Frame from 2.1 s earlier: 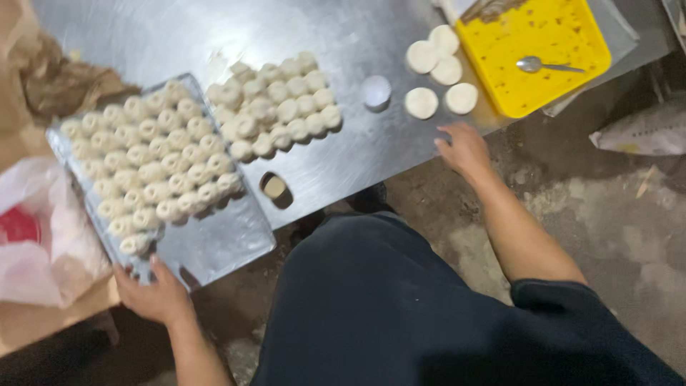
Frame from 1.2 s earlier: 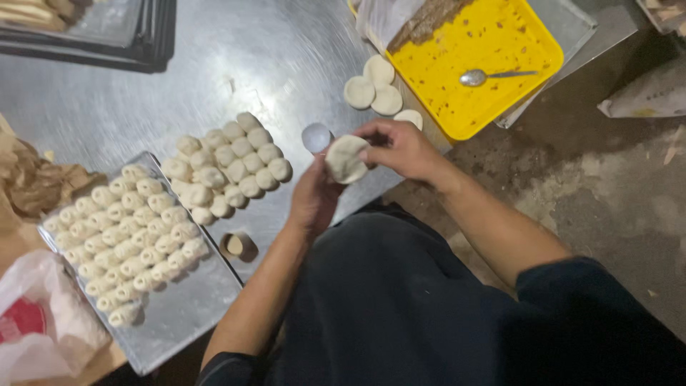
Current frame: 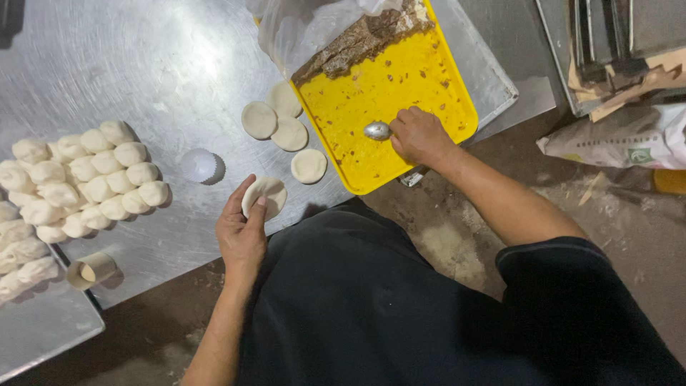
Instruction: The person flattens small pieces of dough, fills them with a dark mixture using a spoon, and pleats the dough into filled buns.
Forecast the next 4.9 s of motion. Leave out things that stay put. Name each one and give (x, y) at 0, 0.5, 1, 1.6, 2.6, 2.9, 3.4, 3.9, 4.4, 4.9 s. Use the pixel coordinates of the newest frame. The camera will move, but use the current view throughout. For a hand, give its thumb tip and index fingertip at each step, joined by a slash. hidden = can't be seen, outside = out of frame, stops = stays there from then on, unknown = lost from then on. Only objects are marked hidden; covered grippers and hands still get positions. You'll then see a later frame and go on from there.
round dough wrapper: (264, 198) (245, 197) (214, 200) (196, 206) (249, 181) (316, 131) (335, 131) (329, 169) (248, 264) (167, 326)
metal spoon: (390, 132) (386, 97) (355, 56) (358, 52) (340, 100) (349, 115) (368, 123) (405, 130) stops
left hand: (262, 199)/(254, 177) (244, 198)/(241, 180) (216, 200)/(214, 182) (201, 206)/(200, 186) (243, 178)/(250, 168) (304, 124)/(315, 121) (334, 126)/(334, 115) (329, 175)/(323, 142) (250, 252)/(255, 217) (193, 307)/(177, 279)
right hand: (396, 138)/(400, 132) (393, 101)/(398, 96) (376, 66)/(371, 58) (379, 66)/(377, 58) (360, 104)/(354, 94) (368, 121)/(359, 110) (387, 141)/(374, 125) (407, 155)/(404, 133) (295, 255)/(276, 237) (221, 296)/(203, 289)

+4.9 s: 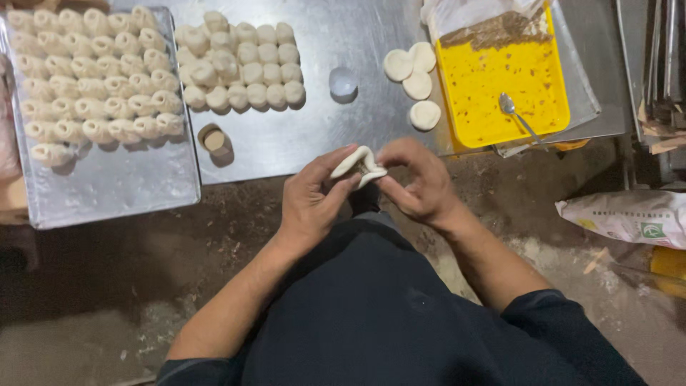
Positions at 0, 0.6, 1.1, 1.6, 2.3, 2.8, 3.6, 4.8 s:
round dough wrapper: (359, 166) (329, 155) (327, 150) (337, 136) (334, 133) (326, 136) (310, 135) (309, 178)
left hand: (354, 177)/(352, 148) (331, 163)/(307, 109) (319, 152)/(298, 99) (333, 149)/(325, 86) (326, 134)/(304, 86) (323, 141)/(295, 92) (281, 158)/(272, 125) (306, 189)/(295, 160)
right hand: (377, 177)/(380, 156) (356, 157)/(344, 129) (353, 153)/(348, 147) (356, 140)/(347, 135) (352, 140)/(330, 106) (343, 142)/(325, 112) (332, 132)/(327, 123) (334, 176)/(330, 163)

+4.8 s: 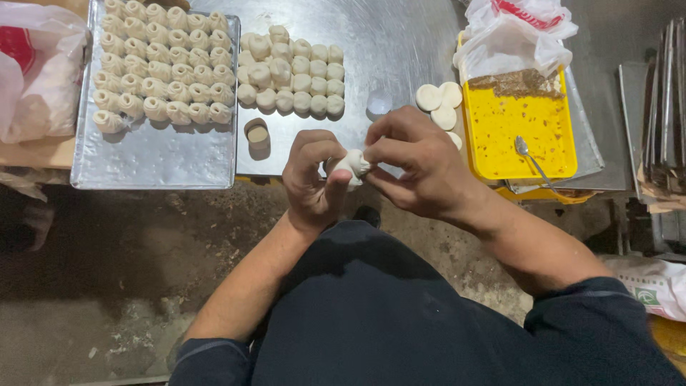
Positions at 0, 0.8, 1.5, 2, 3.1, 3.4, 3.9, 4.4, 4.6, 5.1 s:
round dough wrapper: (349, 167) (343, 172) (340, 166) (333, 171) (332, 184) (330, 185) (333, 181) (358, 179) (362, 192) (363, 169)
left hand: (350, 170)/(340, 151) (341, 183)/(329, 152) (346, 199)/(322, 144) (310, 193)/(324, 148) (322, 192)/(321, 162) (335, 169)/(318, 165) (328, 191)/(327, 155) (380, 197)/(353, 160) (378, 186)/(361, 176) (341, 158)/(344, 155)
right hand: (369, 172)/(369, 159) (367, 176)/(361, 139) (362, 170)/(348, 152) (357, 171)/(345, 147) (350, 190)/(348, 180) (344, 184)/(333, 163) (360, 184)/(354, 152) (370, 185)/(370, 160) (368, 194)/(367, 181) (379, 168)/(376, 160)

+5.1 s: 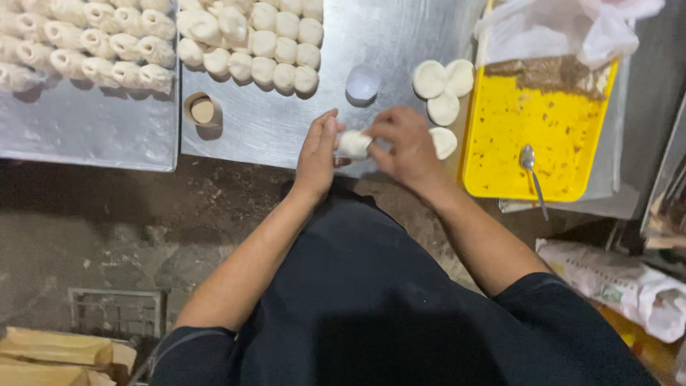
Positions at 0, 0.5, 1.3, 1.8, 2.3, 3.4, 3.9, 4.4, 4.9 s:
round dough wrapper: (354, 144) (356, 82) (390, 143) (418, 105) (381, 106) (161, 137) (72, 76) (54, 100) (54, 100)
stack of white paper liners: (362, 83) (362, 83) (388, 143) (384, 82) stops
left hand: (328, 125)/(337, 116) (249, 180)/(255, 170) (385, 109)/(398, 126) (384, 61)/(390, 54) (373, 74)/(370, 57) (138, 110)/(159, 103) (62, 189)/(82, 178) (65, 185)/(84, 175) (165, 163)/(179, 152)
right hand: (373, 148)/(371, 137) (364, 72)/(363, 70) (405, 144)/(402, 135) (424, 106)/(423, 103) (388, 104)/(379, 88) (113, 162)/(74, 111) (75, 89)/(61, 65) (120, 138)/(120, 108) (440, 188)/(453, 181)

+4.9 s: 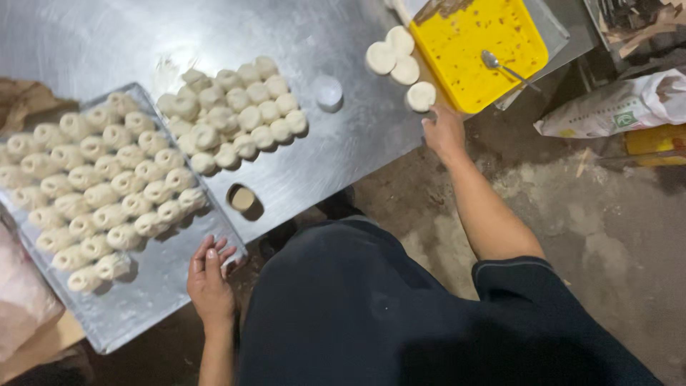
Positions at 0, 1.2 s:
round dough wrapper: (420, 96) (441, 148)
left hand: (210, 252)/(212, 238) (459, 144)/(458, 122)
right hand: (424, 119)/(429, 106) (481, 142)/(483, 138)

